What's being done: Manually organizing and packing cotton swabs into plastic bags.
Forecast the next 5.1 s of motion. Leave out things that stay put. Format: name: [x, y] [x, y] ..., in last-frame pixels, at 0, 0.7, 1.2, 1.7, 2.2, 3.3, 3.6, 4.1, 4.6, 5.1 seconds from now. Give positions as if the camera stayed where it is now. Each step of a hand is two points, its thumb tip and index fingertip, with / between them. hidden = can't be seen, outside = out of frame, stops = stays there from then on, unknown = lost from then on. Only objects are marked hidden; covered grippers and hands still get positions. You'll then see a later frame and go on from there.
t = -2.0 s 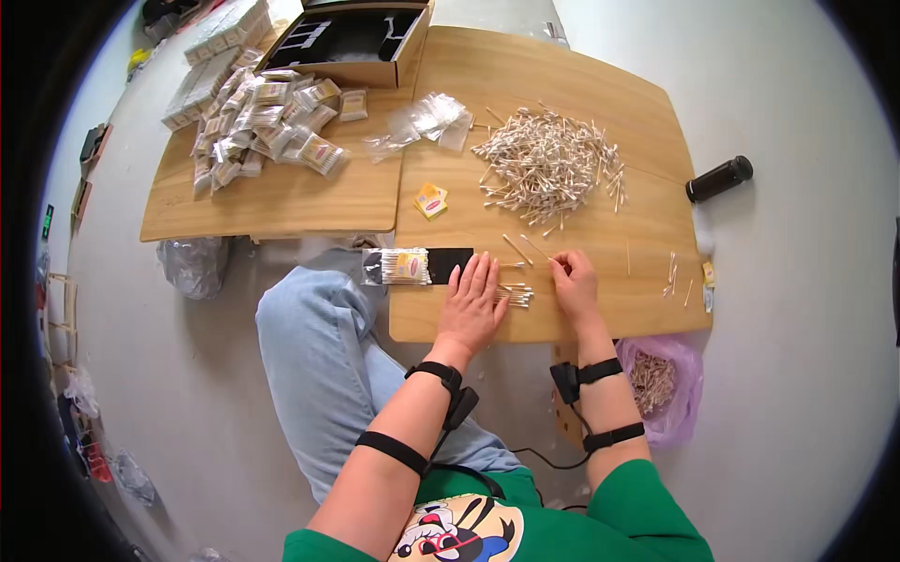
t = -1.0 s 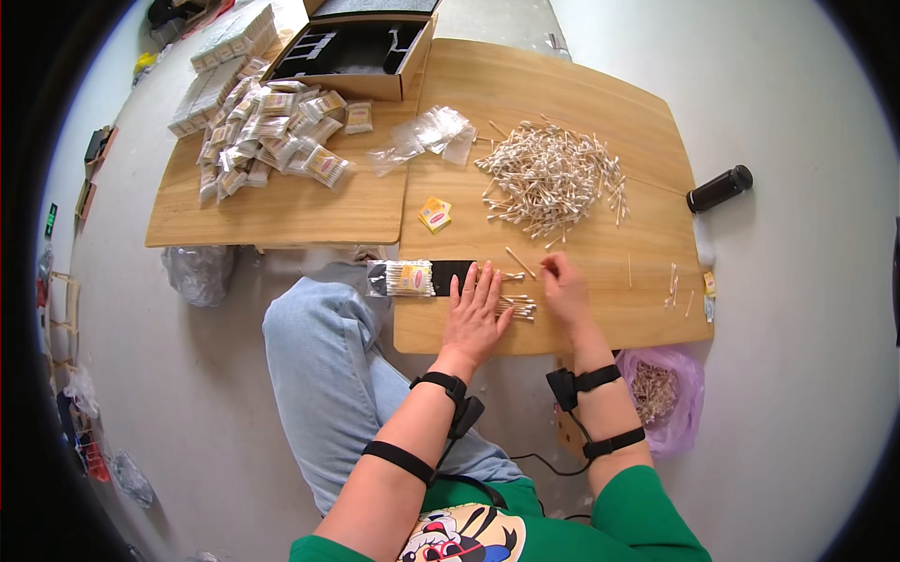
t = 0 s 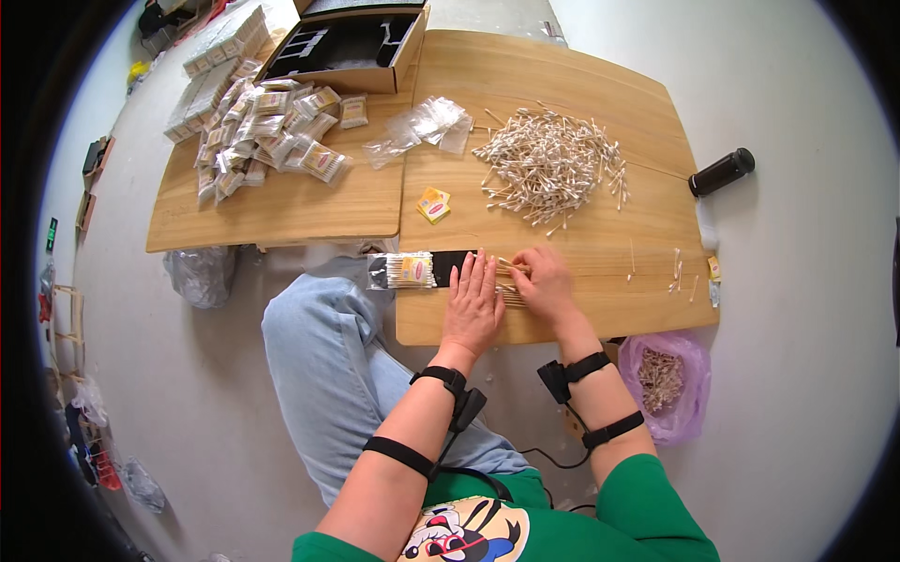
clear plastic swab bag with yellow label: [402, 270] [402, 270] [402, 270] [402, 270] [402, 270] [402, 270] [402, 270] [402, 270] [414, 267] [421, 266]
right hand: [518, 268]/[520, 265] [508, 285]/[513, 284] [522, 260]/[512, 258] [554, 252]/[552, 231] [540, 249]/[537, 234] [510, 304]/[517, 264] [516, 303]/[517, 264] [514, 298]/[523, 264] unknown

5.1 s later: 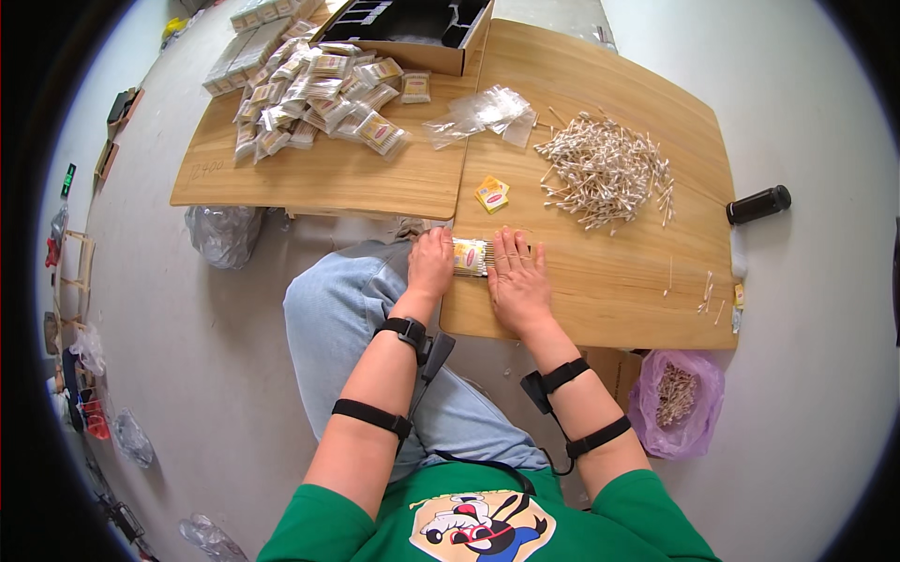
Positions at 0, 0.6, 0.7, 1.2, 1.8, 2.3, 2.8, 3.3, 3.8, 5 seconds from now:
second bunch of cotton swabs: hidden hidden hidden [590, 212] [571, 241] [551, 259] [541, 265] [559, 255] [573, 261] [546, 291]
left hand: [448, 232]/[443, 235] [440, 223]/[435, 244] [441, 222]/[437, 242] [423, 222]/[424, 235] [535, 281]/[536, 255] [546, 295]/[547, 265] [534, 292]/[537, 277] [527, 286]/[533, 261] [530, 287]/[534, 265] [532, 288]/[533, 276]

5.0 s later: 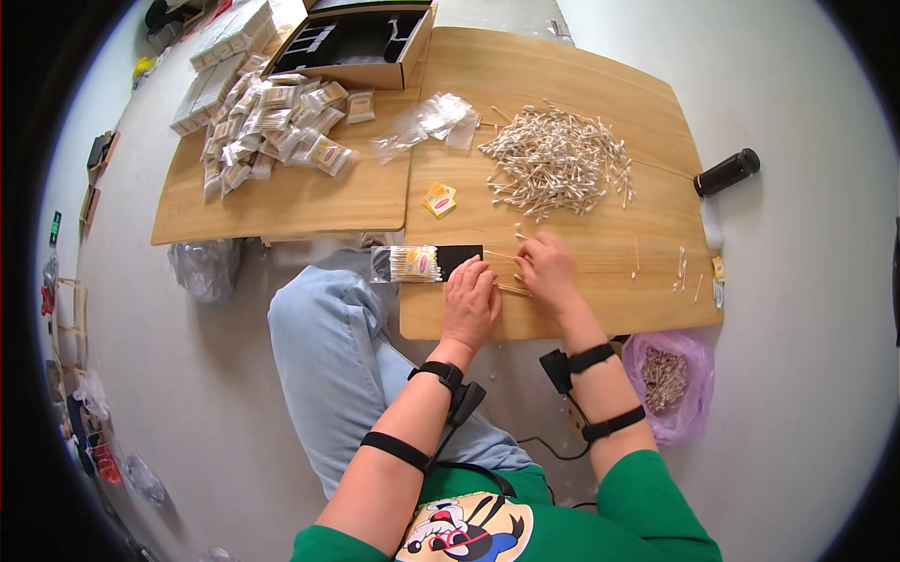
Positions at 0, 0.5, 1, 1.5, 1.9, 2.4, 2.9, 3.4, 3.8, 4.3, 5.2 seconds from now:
right hand: [522, 259]/[526, 257] [542, 287]/[548, 280] [562, 263]/[569, 260] [552, 271]/[559, 269] [534, 272]/[534, 271] [557, 265]/[560, 263] [541, 267]/[543, 261] [527, 260]/[529, 254] [524, 240]/[530, 237] [561, 233]/[567, 223] [529, 221]/[530, 218]

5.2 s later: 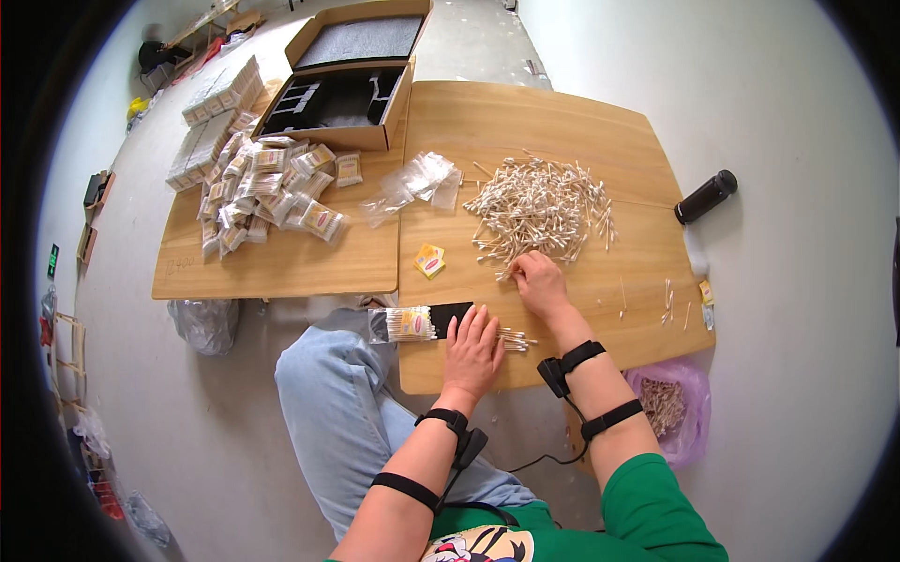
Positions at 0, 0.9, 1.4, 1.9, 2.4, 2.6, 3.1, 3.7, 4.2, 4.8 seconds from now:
single cotton swab: hidden hidden hidden hidden hidden [521, 286] [633, 299] [649, 301] stops
right hand: [515, 272]/[517, 270] [587, 309]/[593, 306] [542, 318]/[552, 291] [650, 289]/[664, 280] [513, 285]/[520, 278] [517, 287]/[523, 285] [627, 306]/[632, 302] [533, 280]/[534, 267] [527, 284]/[532, 275] [514, 303]/[517, 295]

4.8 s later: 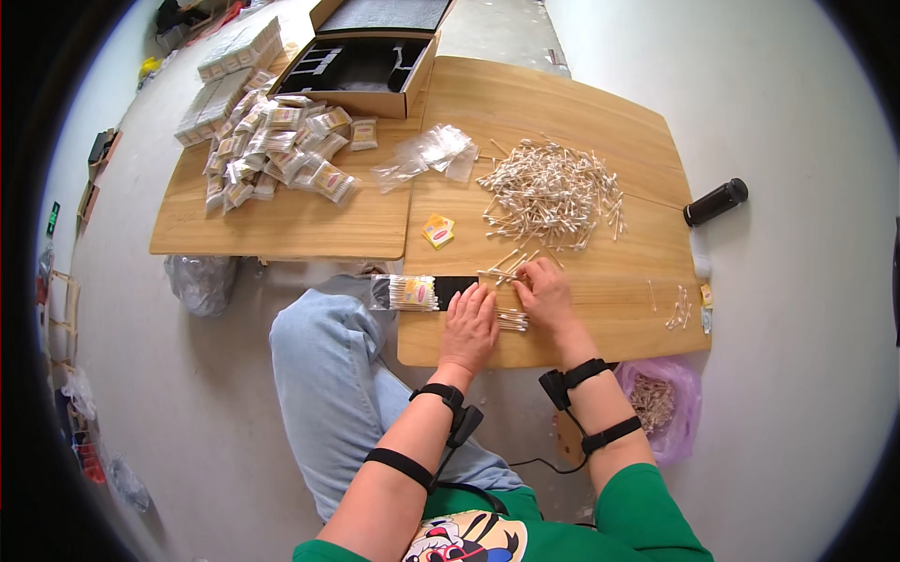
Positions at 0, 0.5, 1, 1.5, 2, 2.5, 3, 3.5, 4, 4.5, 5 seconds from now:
single cotton swab: hidden [520, 289] [530, 288] [632, 281] stops
right hand: [519, 282]/[522, 274] [530, 293]/[535, 287] [545, 292]/[548, 289] [555, 281]/[559, 271] [532, 265]/[533, 256] [509, 251]/[514, 248] [537, 281]/[541, 278] [537, 294]/[542, 292] [561, 293]/[563, 292] [561, 302]/[570, 293] [556, 300]/[561, 299]

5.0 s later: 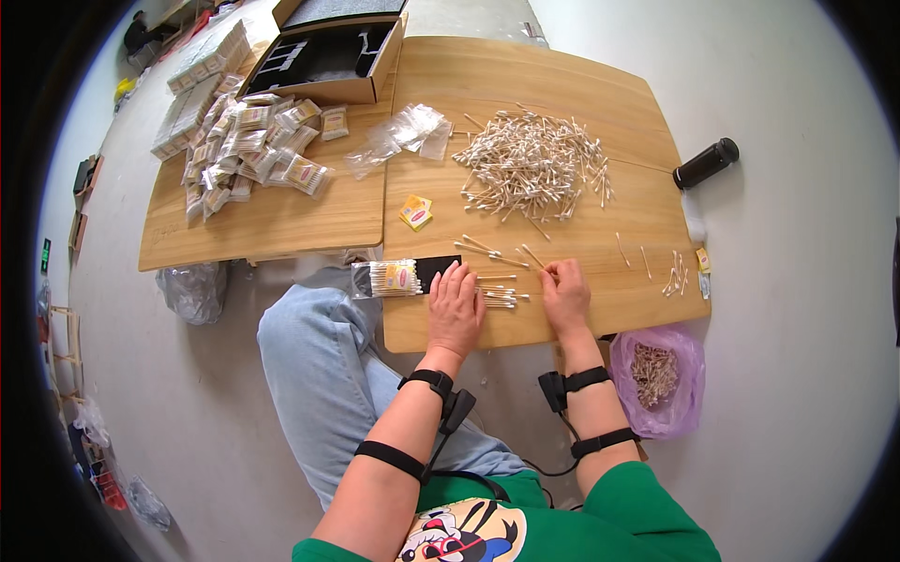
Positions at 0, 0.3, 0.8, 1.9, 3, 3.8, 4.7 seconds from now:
single cotton swab: [534, 259] [599, 257] [612, 259] stops
right hand: [545, 274]/[550, 272] [602, 266]/[607, 267] [533, 250]/[537, 248] [512, 238]/[518, 237] [501, 299]/[512, 258] [493, 316]/[502, 276] [490, 314]/[503, 271]

